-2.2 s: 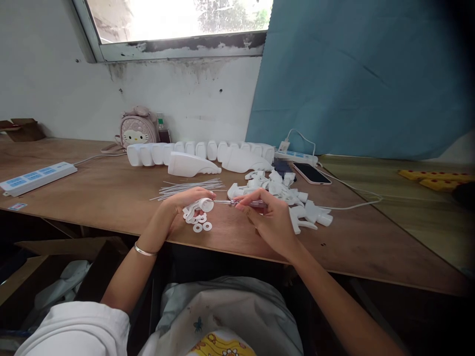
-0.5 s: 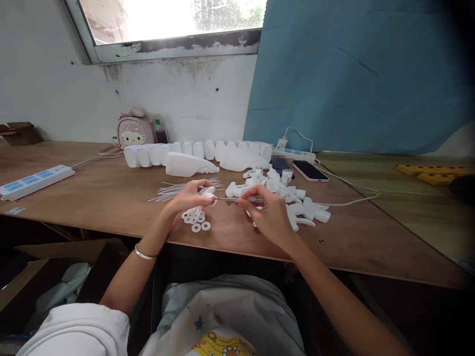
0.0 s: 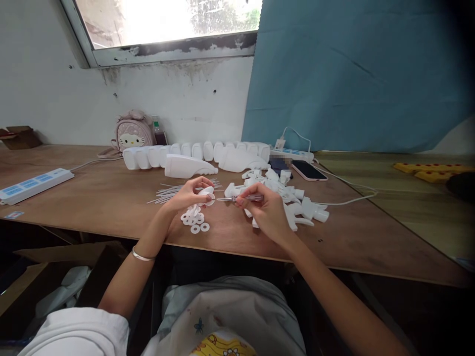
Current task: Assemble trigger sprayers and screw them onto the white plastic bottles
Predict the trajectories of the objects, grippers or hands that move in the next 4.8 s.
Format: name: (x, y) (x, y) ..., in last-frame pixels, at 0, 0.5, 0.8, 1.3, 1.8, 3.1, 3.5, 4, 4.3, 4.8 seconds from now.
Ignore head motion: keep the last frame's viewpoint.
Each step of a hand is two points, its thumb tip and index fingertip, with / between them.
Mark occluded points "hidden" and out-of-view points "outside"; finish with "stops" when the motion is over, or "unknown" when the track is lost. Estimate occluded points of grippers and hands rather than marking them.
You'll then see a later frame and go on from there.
white trigger sprayer head: (205, 195) (203, 193) (199, 192) (198, 190) (205, 189) (198, 192) (219, 203) (264, 186) (265, 189) (265, 190)
slim clear-handled screwdriver: (239, 199) (236, 199) (237, 192) (229, 206) (222, 206) (236, 210) stops
left hand: (214, 199)/(213, 188) (212, 192)/(212, 184) (208, 188)/(208, 180) (207, 184)/(205, 177) (215, 191)/(212, 178) (196, 174)/(197, 175) (215, 184)/(218, 186) (222, 203)/(223, 201) (205, 228)/(209, 209) (200, 231)/(205, 217)
right hand: (237, 198)/(244, 199) (235, 195)/(243, 196) (242, 190)/(250, 193) (229, 208)/(226, 208) (226, 203)/(223, 199) (221, 228)/(213, 231) (221, 211)/(223, 197) (266, 187)/(268, 185) (267, 190)/(269, 189) (265, 192)/(268, 189)

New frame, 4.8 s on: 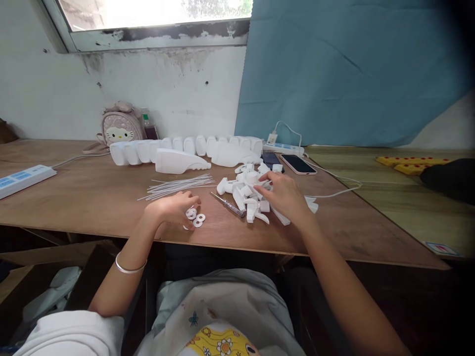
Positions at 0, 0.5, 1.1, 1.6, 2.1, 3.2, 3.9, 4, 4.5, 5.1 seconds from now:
white ring gasket: hidden hidden (205, 214) (210, 205) (214, 202) (219, 215) (221, 217) (221, 217) hidden hidden
white trigger sprayer head: hidden hidden hidden hidden (260, 187) (225, 219) (220, 223) stops
left hand: (192, 227)/(198, 213) (196, 219)/(200, 217) (202, 214)/(201, 219) (210, 203)/(203, 212) (216, 200)/(213, 204) (223, 225)/(214, 215) (225, 230)/(220, 226) (225, 229)/(221, 227) (225, 232)/(218, 224) (222, 227)/(217, 222)
right hand: (257, 186)/(260, 183) (260, 189)/(260, 185) (260, 216)/(272, 222) (258, 200)/(268, 206) (258, 187)/(258, 184) (235, 218)/(231, 209) (231, 229)/(223, 224) (232, 230)/(222, 224) (230, 232)/(222, 221) (231, 228)/(224, 210)

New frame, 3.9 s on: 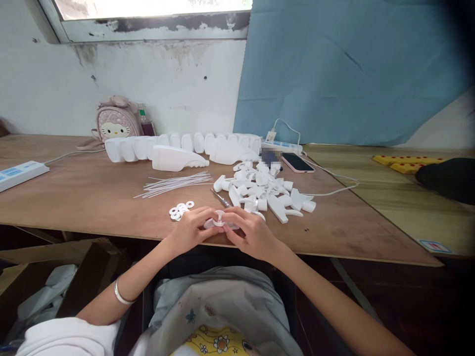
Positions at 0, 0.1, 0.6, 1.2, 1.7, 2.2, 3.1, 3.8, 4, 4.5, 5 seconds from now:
left hand: (223, 228)/(218, 225) (223, 228)/(218, 225) (223, 230)/(216, 222) (220, 225)/(215, 220) (220, 228)/(220, 222) (218, 228)/(216, 220) (153, 193)/(152, 194) (206, 193)/(202, 189) (229, 206)/(223, 204) (220, 212)/(215, 212) (219, 211)/(215, 212)
right hand: (229, 227)/(220, 223) (230, 228)/(220, 222) (228, 230)/(220, 219) (229, 227)/(222, 208) (229, 227)/(221, 211) (227, 228)/(218, 214) (226, 228)/(218, 216) (226, 228)/(218, 214) (226, 228)/(221, 208) stops

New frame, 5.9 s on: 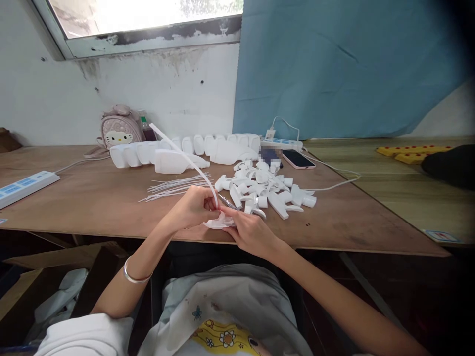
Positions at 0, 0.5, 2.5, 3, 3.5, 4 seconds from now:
white trigger sprayer head: (219, 222) (237, 200) (298, 174) (292, 178) (262, 169) (271, 167)
thin white dip tube: (187, 158) (163, 175) (238, 162) hidden hidden hidden
white plastic bottle: (179, 162) (179, 162) hidden (205, 160) (183, 165) (191, 163)
left hand: (218, 215)/(214, 216) (223, 197)/(217, 190) unknown
right hand: (228, 226)/(218, 210) (244, 200)/(242, 197) (301, 176)/(312, 171) (300, 176)/(304, 172) (244, 178)/(254, 164) (257, 166)/(263, 163)

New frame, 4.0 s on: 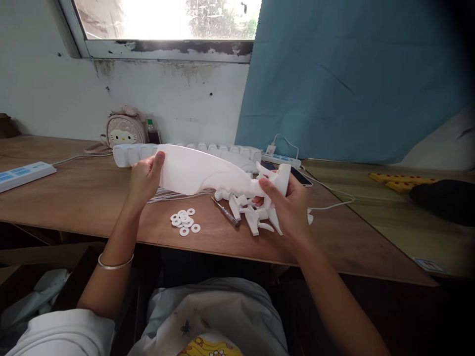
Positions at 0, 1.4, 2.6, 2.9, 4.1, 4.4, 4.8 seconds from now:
white trigger sprayer head: (275, 182) (274, 182) (274, 182) (272, 183) (251, 199) stops
white plastic bottle: (200, 171) (203, 175) (194, 168) (196, 168) (180, 192) (180, 192) (180, 183)
left hand: (162, 153)/(154, 174) (166, 155)/(162, 174) (150, 148)/(151, 152) (152, 148)/(155, 160) (227, 189)/(239, 176) (227, 189)/(236, 178) (227, 188)/(227, 185)
right hand: (261, 180)/(266, 178) (257, 185)/(267, 175) (259, 183)/(254, 182) (275, 171)/(255, 181) (248, 189)/(247, 209) (249, 188)/(240, 205) (253, 192)/(247, 215)

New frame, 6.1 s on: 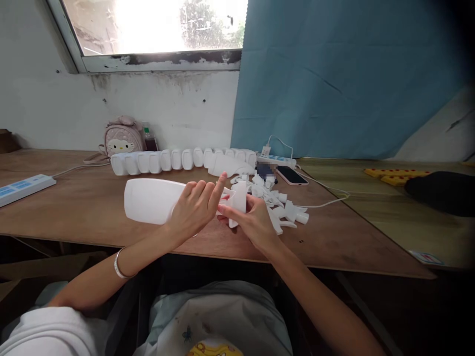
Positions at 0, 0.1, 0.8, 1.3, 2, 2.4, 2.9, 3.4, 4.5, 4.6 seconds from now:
white trigger sprayer head: (237, 202) (237, 200) (234, 203) (142, 132) (92, 125) (74, 122) (79, 122) stops
white plastic bottle: (165, 202) (168, 204) (164, 210) (115, 180) (97, 166) (93, 163) (98, 161) stops
white plastic bottle: (118, 164) (118, 164) (118, 164) (118, 164) (118, 164) (118, 164) (118, 164) (123, 164) (185, 177) (205, 189)
left hand: (211, 197)/(228, 173) (209, 197)/(225, 173) (208, 205)/(219, 188) (126, 204)/(108, 184) unknown
right hand: (220, 207)/(223, 207) (219, 208)/(223, 204) (221, 204)/(222, 202) (229, 200)/(220, 192) (221, 204)/(218, 200) (214, 206)/(214, 204) (210, 208)/(211, 207) (215, 206)/(215, 203) (226, 197)/(236, 179) (234, 193)/(247, 170)

